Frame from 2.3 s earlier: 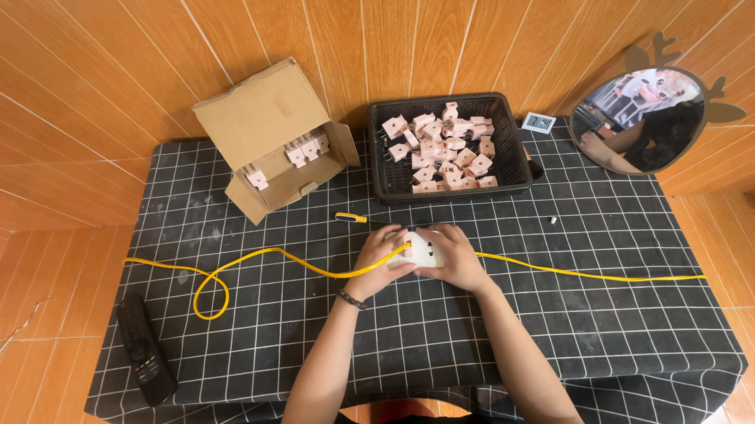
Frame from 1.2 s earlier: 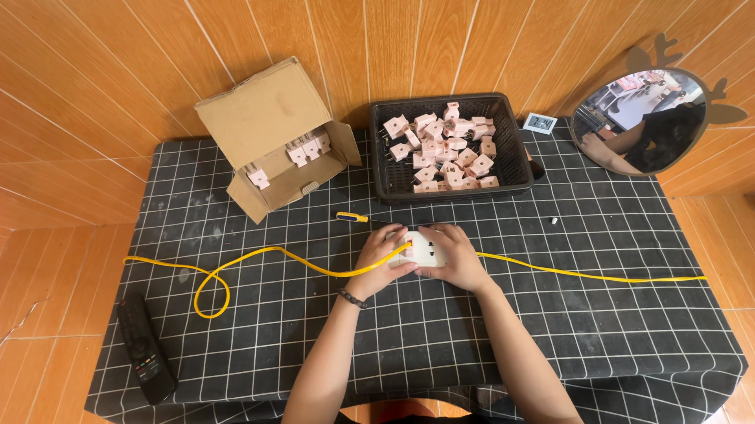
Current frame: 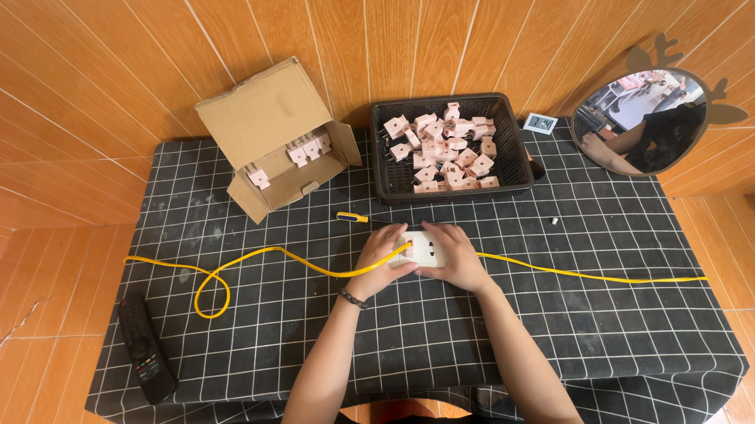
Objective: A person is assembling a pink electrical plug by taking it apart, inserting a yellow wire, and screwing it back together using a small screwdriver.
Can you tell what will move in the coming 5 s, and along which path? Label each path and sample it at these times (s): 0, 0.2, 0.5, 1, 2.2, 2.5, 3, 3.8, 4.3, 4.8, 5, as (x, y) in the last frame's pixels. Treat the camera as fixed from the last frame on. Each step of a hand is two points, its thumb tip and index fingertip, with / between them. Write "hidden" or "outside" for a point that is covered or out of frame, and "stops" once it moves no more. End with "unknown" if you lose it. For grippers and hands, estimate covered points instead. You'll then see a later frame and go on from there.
right hand: (415, 275)/(423, 225) (414, 274)/(435, 210) (415, 276)/(423, 225) (414, 276)/(422, 228) (415, 275)/(428, 216) (414, 276)/(423, 227) (414, 276)/(425, 219) (415, 276)/(422, 229) (414, 276)/(422, 227) (414, 275)/(433, 212) (415, 276)/(423, 228)

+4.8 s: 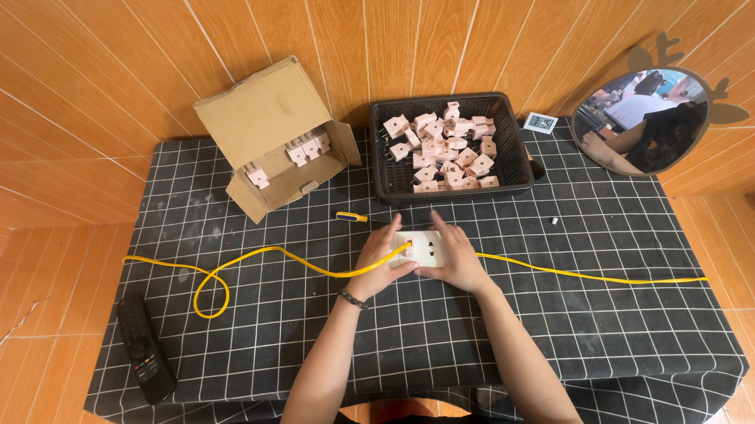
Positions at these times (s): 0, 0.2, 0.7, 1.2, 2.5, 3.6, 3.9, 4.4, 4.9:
left hand: (416, 264)/(399, 214) (417, 264)/(407, 227) (418, 263)/(406, 225) (417, 277)/(408, 225) (417, 275)/(408, 226) (417, 275)/(409, 227) (420, 275)/(408, 218) stops
right hand: (414, 275)/(433, 212) (415, 276)/(423, 228) (414, 276)/(424, 227) (413, 276)/(428, 216) (415, 275)/(423, 229) (415, 276)/(422, 229) (414, 276)/(426, 218) stops

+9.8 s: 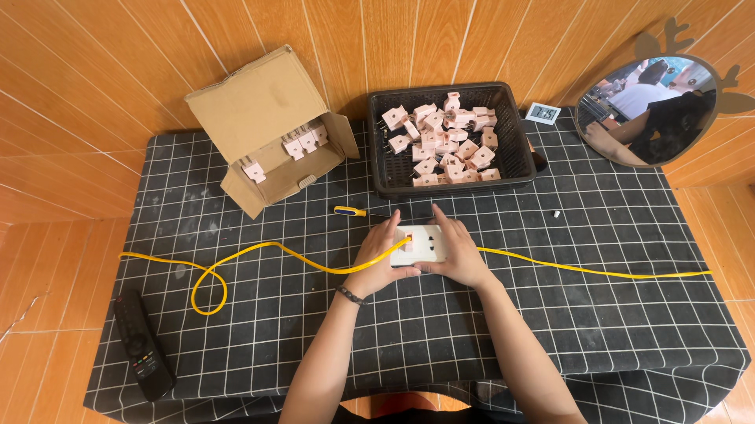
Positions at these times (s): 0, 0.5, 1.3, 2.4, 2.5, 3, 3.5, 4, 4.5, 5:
right hand: (414, 269)/(432, 208) (415, 270)/(429, 211) (415, 270)/(424, 221) (416, 270)/(423, 221) (415, 270)/(423, 223) (415, 271)/(424, 221) (414, 269)/(433, 206) (414, 270)/(428, 209) (415, 270)/(423, 223) (415, 270)/(424, 221)

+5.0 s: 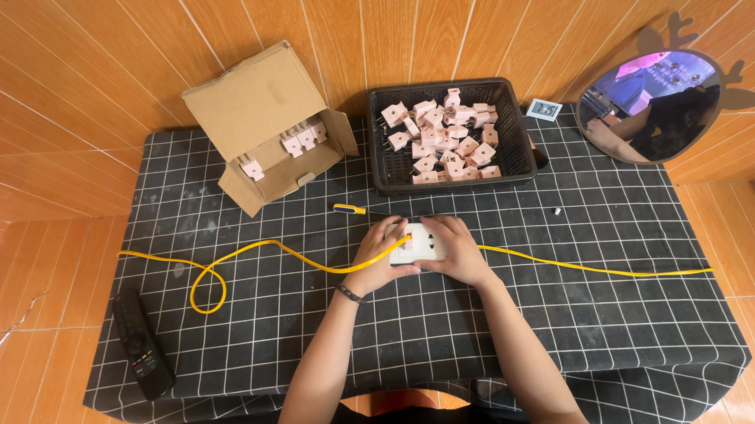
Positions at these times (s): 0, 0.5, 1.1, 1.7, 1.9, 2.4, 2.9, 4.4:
pink plug with yellow cord: (408, 240) (406, 240) (433, 237) stops
left hand: (417, 269)/(406, 218) (410, 242)/(413, 225) (436, 240)/(438, 221) (417, 259)/(415, 217) (419, 263)/(412, 212) (415, 269)/(411, 217) (414, 268)/(413, 218) (412, 265)/(404, 209)
right hand: (414, 268)/(423, 218) (415, 268)/(424, 219) (419, 263)/(439, 202) (418, 269)/(437, 204) (421, 270)/(446, 198) (419, 272)/(435, 206) (418, 269)/(425, 219) (418, 268)/(431, 209)

